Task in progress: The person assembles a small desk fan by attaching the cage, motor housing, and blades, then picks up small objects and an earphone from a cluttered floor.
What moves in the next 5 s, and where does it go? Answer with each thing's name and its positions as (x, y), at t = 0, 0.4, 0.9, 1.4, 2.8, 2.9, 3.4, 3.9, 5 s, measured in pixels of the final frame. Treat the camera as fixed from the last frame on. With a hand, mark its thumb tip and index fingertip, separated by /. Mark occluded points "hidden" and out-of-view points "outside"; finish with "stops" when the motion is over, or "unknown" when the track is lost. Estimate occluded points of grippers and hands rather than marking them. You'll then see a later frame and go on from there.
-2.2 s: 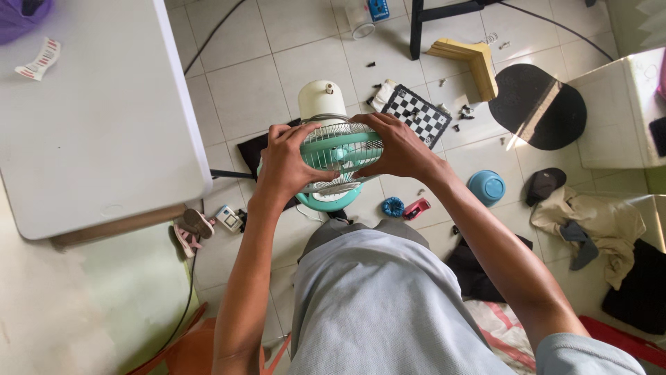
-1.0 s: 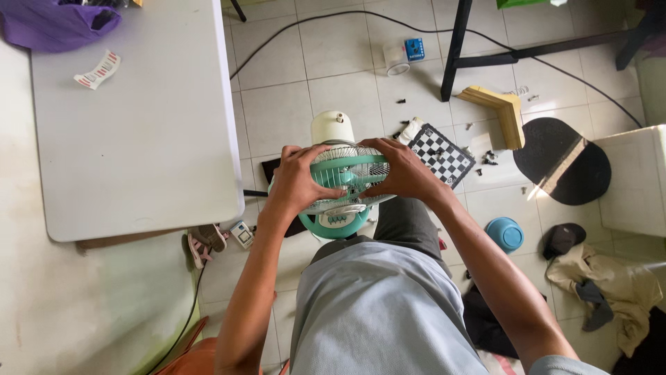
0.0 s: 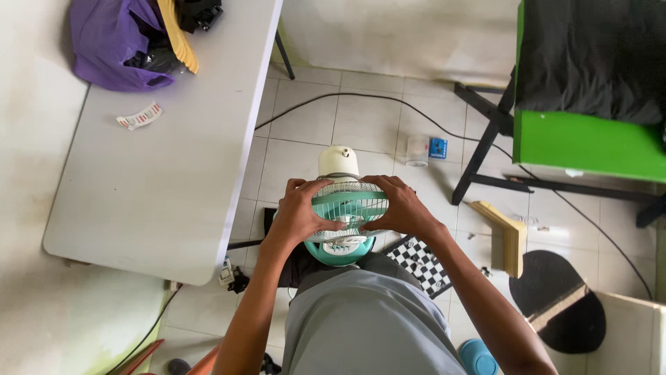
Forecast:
teal and white desk fan: (343, 210) (362, 173) (373, 133) (370, 105) outside outside outside outside outside
left hand: (342, 230)/(330, 183) (362, 194)/(344, 148) (371, 156)/(351, 110) (368, 125)/(348, 83) outside outside outside outside outside
right hand: (366, 232)/(364, 182) (385, 193)/(377, 144) (394, 153)/(385, 101) (392, 121)/(381, 72) outside outside outside outside outside

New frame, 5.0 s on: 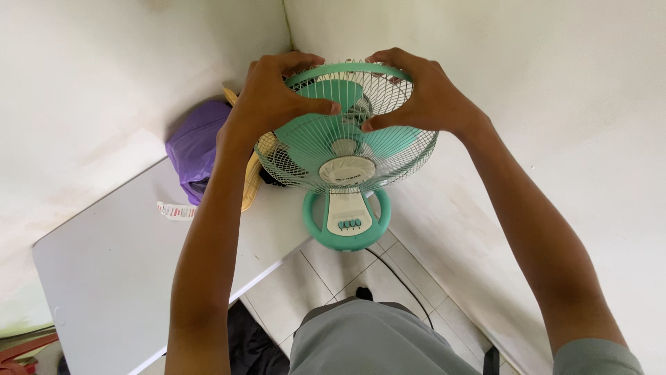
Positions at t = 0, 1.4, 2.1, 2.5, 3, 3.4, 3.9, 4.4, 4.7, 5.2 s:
teal and white desk fan: (348, 146) (304, 180) (293, 187) (290, 191) (287, 190) (312, 177) (319, 162) (325, 143) (329, 134) (321, 131)
left hand: (335, 114)/(317, 66) (282, 181)/(276, 121) (278, 190)/(255, 135) (288, 223)/(242, 202) (319, 256)/(312, 232) (324, 256)/(312, 225) (326, 240)/(314, 213) (329, 224)/(321, 198) (330, 216)/(318, 192) (308, 158)/(239, 105)
right hand: (369, 134)/(371, 64) (318, 194)/(321, 121) (302, 211)/(318, 144) (296, 212)/(317, 146) (304, 229)/(316, 149) (299, 221)/(310, 145) (311, 193)/(319, 118) (328, 162)/(331, 87) (338, 150)/(338, 76) (341, 155)/(337, 76)

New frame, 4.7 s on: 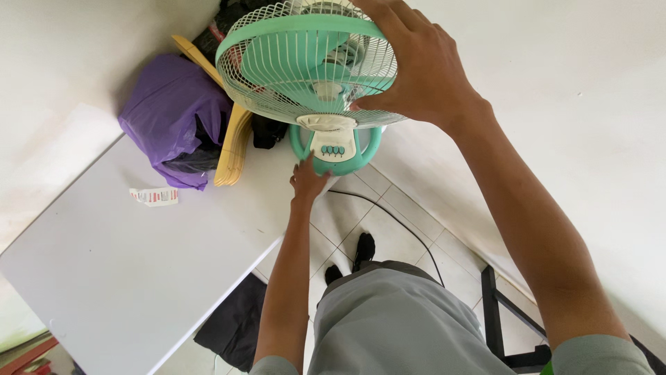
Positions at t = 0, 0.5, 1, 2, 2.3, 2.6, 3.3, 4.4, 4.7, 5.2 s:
teal and white desk fan: (325, 83) (328, 84) (332, 84) (332, 54) (329, 54) (330, 53) (327, 58) (342, 84) (337, 81) (332, 63)
left hand: (331, 176)/(313, 152) (315, 121)/(216, 62) (327, 125)/(239, 49) (333, 91)/(240, 12) (330, 90)/(236, 16) (330, 89)/(235, 15) (326, 123)/(275, 90) (317, 157)/(308, 132) (314, 160)/(306, 136) (323, 163)/(310, 133)
right hand: (357, 107)/(355, 1) (360, 113)/(354, 1) (363, 123)/(443, 26) (373, 86)/outside (372, 83)/outside (371, 85)/outside (371, 106)/(436, 58) (336, 158)/(345, 134) (335, 155)/(347, 128) (337, 145)/(349, 124)

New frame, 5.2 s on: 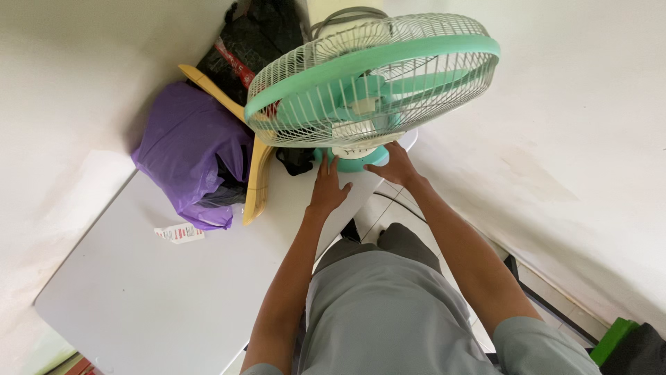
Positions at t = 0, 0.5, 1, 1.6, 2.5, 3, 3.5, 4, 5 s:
teal and white desk fan: (364, 94) (340, 83) stops
left hand: (351, 186)/(335, 155) (358, 190)/(341, 164) (379, 191)/(361, 171) (401, 199)/(392, 186) (387, 250)/(400, 272) (401, 271)/(405, 299) (387, 301)/(392, 326) (378, 366)/(329, 374) outside
right hand: (366, 168)/(376, 143) (373, 172)/(383, 144) (375, 188)/(376, 162) (403, 200)/(402, 179) (427, 217)/(443, 235) (407, 256)/(430, 267) (381, 290)/(405, 283) outside/(334, 346) outside

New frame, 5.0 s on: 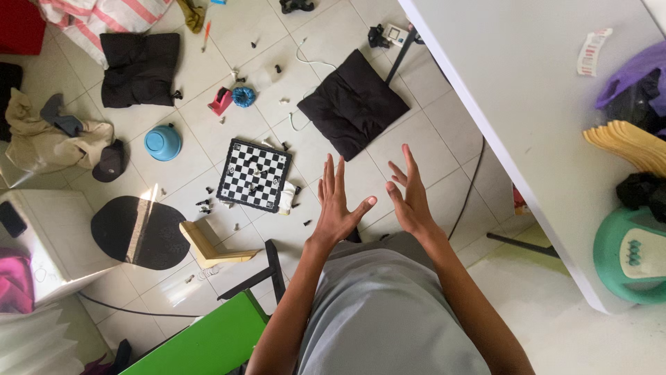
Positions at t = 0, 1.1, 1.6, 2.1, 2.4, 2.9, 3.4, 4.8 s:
left hand: (379, 203)/(340, 157) (320, 158)/(303, 143) (317, 128)/(308, 124) (313, 122)/(304, 118) (308, 123)/(301, 118) (291, 115)/(284, 111) (240, 91)/(236, 89) (140, 92)/(142, 91)
right hand: (390, 185)/(408, 146) (334, 139)/(329, 118) (327, 115)/(321, 105) (325, 109)/(319, 104) (318, 103)/(313, 101) (299, 98)/(295, 99) (259, 77)/(255, 78) (149, 67)/(150, 70)

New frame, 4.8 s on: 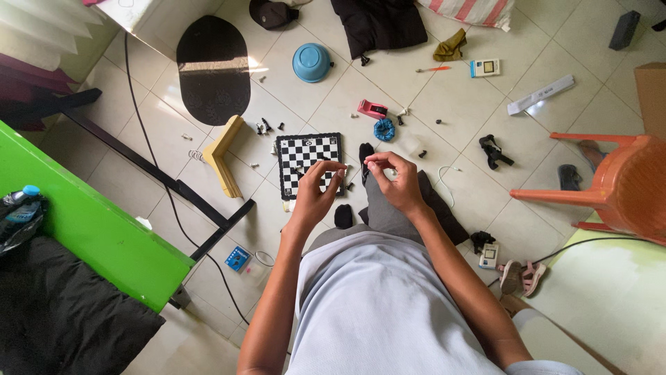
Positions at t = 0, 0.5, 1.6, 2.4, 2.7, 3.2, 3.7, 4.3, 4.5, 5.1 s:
left hand: (342, 172)/(343, 168) (349, 117)/(350, 114) (346, 41)/(345, 41) outside outside outside outside outside outside outside
right hand: (371, 163)/(368, 161) (376, 109)/(373, 108) (378, 30)/(373, 33) outside outside outside outside outside outside outside

